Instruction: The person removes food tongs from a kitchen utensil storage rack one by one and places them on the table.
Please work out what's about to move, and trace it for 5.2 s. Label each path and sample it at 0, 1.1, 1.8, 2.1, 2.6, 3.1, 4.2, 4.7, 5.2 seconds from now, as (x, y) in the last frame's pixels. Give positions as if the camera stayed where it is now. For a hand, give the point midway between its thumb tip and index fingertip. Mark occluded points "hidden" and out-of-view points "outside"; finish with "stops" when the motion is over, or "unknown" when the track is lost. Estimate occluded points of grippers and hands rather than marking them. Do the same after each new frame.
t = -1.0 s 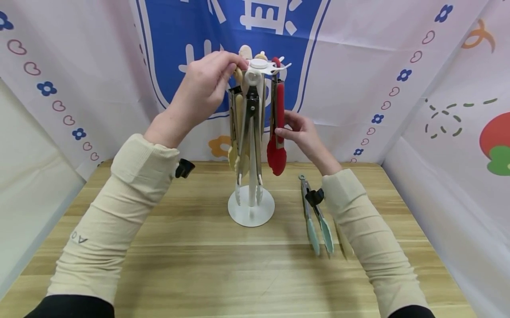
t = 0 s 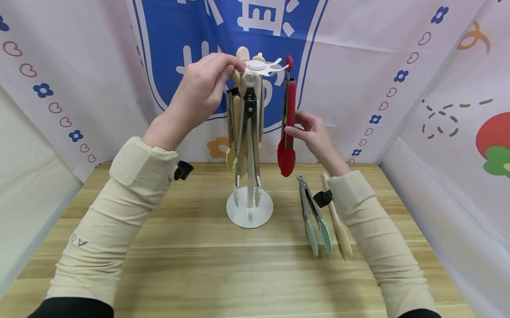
red silicone tongs: (289, 117) (318, 140) (339, 151) (346, 156) (355, 164) (362, 174) (366, 194) (365, 201) (364, 207)
right hand: (279, 122) (307, 136) (327, 145) (335, 149) (344, 155) (350, 164) (352, 187) (352, 195) (351, 201)

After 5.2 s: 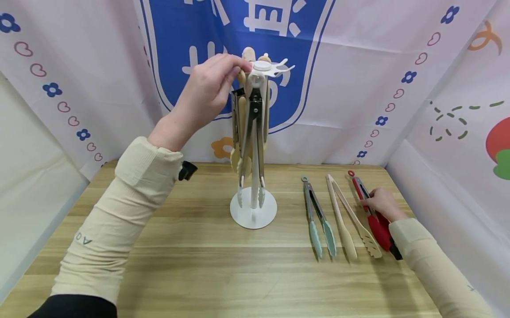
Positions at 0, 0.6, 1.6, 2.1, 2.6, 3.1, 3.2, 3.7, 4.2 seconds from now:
right hand: (356, 204) (354, 207) (353, 188) (337, 177) (327, 165) (321, 150) (320, 144) (315, 126) (309, 107)

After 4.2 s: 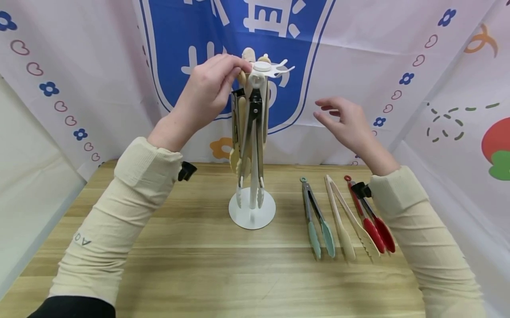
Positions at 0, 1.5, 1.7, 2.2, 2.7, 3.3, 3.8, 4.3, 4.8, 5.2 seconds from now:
left hand: (238, 71) (237, 71) (238, 71) (238, 71) (238, 71) (237, 69) (223, 83) (230, 107) (234, 120) (233, 131)
right hand: (308, 108) (283, 59) (277, 58) (270, 64) (270, 70) stops

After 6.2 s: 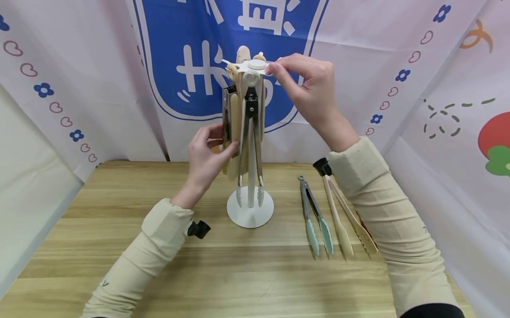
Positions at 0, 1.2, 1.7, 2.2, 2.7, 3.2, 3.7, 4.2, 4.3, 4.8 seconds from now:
yellow-tipped steel tongs: (231, 123) (219, 129) (212, 140) (207, 156) (203, 173) (200, 190) (198, 204) (197, 211) stops
left hand: (226, 135) (214, 139) (207, 147) (201, 158) (198, 170) (196, 184) (193, 196) (194, 203) stops

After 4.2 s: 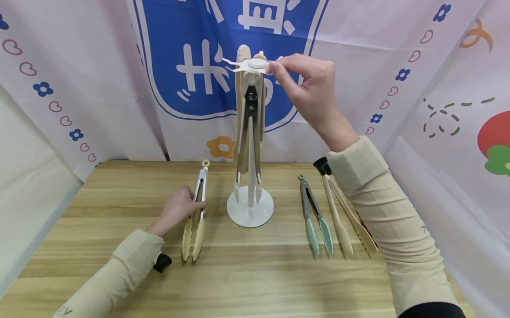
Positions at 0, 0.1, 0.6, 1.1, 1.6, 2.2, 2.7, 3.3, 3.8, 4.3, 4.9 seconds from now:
yellow-tipped steel tongs: (198, 210) (198, 211) (201, 213) (202, 214) (202, 214) (204, 222) stops
left hand: (194, 203) (194, 204) (196, 205) (198, 208) (198, 209) (198, 196) (212, 170) (229, 161) (233, 157) (235, 153) (237, 149)
right hand: (264, 68) (264, 67) (264, 67) (264, 67) (264, 67) (264, 68) (264, 68) (264, 70) (261, 71) (258, 72) (257, 74)

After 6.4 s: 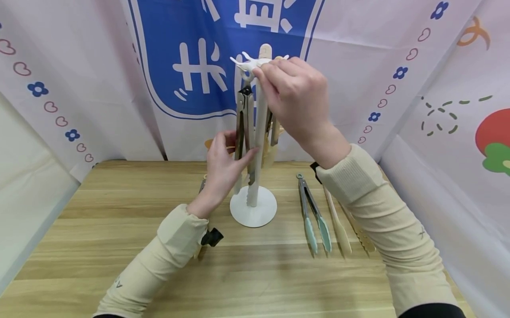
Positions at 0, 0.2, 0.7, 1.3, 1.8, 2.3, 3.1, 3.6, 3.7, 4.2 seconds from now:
white-tipped steel tongs: (245, 137) (245, 137) (244, 138) (242, 135) (231, 134) (211, 138) (185, 149) (173, 167) (171, 171) (169, 189)
left hand: (240, 142) (240, 142) (239, 144) (237, 142) (228, 142) (208, 144) (180, 148) (169, 158) (168, 160) (167, 176)

